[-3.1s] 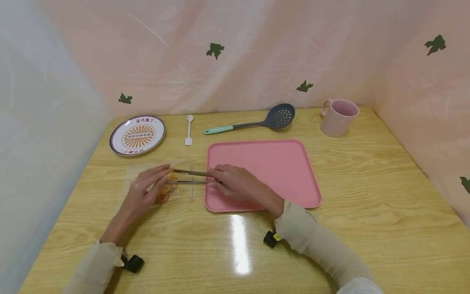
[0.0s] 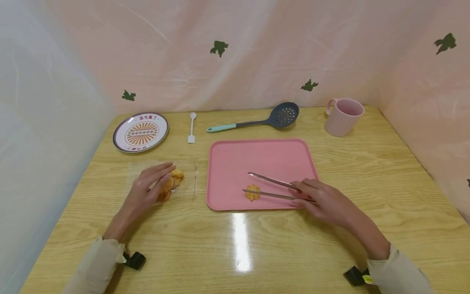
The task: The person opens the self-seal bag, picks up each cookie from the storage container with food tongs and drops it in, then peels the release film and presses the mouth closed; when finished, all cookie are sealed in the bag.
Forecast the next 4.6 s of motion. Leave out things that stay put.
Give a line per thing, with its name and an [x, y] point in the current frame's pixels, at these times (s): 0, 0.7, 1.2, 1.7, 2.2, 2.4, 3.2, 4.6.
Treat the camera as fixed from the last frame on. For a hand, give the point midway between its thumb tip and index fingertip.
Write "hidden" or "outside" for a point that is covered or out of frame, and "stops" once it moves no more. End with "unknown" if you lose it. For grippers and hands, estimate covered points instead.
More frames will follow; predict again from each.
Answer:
metal food tongs: [285, 190] [289, 196] [290, 198] [290, 197] [289, 195] [288, 193] [274, 185] [237, 176]
golden swirl cookie: [253, 192] [253, 192] [253, 192] [252, 192] [252, 190] [250, 188] [237, 181] [203, 175]
right hand: [293, 194] [298, 200] [298, 201] [299, 201] [300, 198] [298, 196] [284, 188] [247, 177]

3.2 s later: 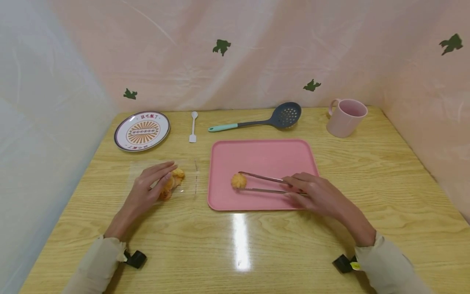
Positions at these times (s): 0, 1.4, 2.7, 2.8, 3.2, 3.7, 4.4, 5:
metal food tongs: [275, 185] [238, 176] [210, 177] [208, 177] [204, 177] [202, 177] [204, 177] [216, 176]
golden swirl cookie: [239, 181] [204, 174] [177, 177] [175, 177] [172, 178] [170, 178] hidden hidden
right hand: [286, 188] [249, 178] [221, 179] [218, 179] [213, 180] [211, 180] [214, 180] [225, 178]

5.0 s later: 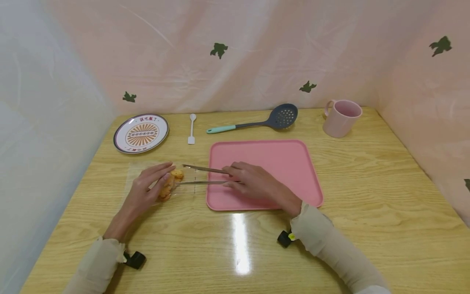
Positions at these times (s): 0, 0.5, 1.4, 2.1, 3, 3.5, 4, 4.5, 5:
metal food tongs: [214, 176] [230, 174] [276, 166] [319, 165] [363, 178] [364, 180] [363, 181] [363, 182] [367, 192]
right hand: [224, 179] [239, 178] [284, 172] [326, 172] [365, 187] [367, 187] [366, 188] [366, 183] [311, 175]

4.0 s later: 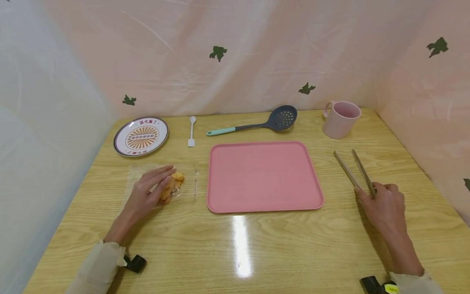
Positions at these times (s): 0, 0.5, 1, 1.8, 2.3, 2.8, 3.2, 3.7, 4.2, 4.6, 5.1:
metal food tongs: [363, 182] [363, 183] [367, 193] stops
left hand: [173, 175] [172, 175] [172, 175] [173, 174] [173, 174] [173, 175] [172, 175] [173, 174] [173, 165] [182, 157] [190, 162]
right hand: [366, 189] [366, 184] [311, 177] [224, 197] [197, 200] [188, 197] [185, 199] stops

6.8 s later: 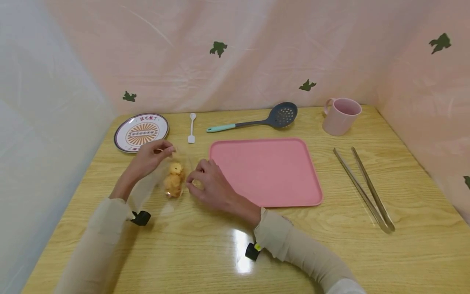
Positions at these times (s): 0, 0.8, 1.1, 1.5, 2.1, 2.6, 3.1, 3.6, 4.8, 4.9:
clear self-seal bag: [172, 180] [182, 165] [192, 158] [214, 157] [225, 157] [235, 156] [237, 155] [236, 155] [234, 172] [234, 172]
left hand: [175, 149] [157, 135] [164, 129] [188, 129] [201, 131] [206, 130] [210, 130] [222, 130] [236, 139] [236, 139]
right hand: [188, 185] [208, 162] [227, 151] [252, 143] [262, 145] [272, 139] [280, 130] [280, 126] [235, 134] [235, 135]

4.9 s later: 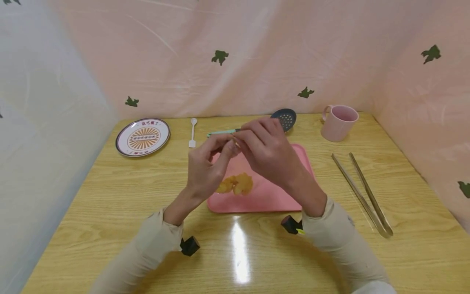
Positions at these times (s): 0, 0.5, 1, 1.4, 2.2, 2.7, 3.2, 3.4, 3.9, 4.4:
clear self-seal bag: [235, 174] [237, 174] [236, 174] [236, 172] [237, 168] [239, 164] [238, 162] [237, 162] stops
thin release film strip: hidden hidden hidden hidden [242, 135] [254, 133] [268, 132] [274, 132] [283, 133] [292, 134]
left hand: [236, 142] [237, 142] [238, 143] [238, 144] [238, 142] [234, 140] [229, 139] [228, 138] [224, 138] [222, 137]
right hand: [236, 137] [236, 137] [241, 133] [243, 131] [249, 126] [266, 124] [285, 124] [293, 124] [308, 126] [321, 129]

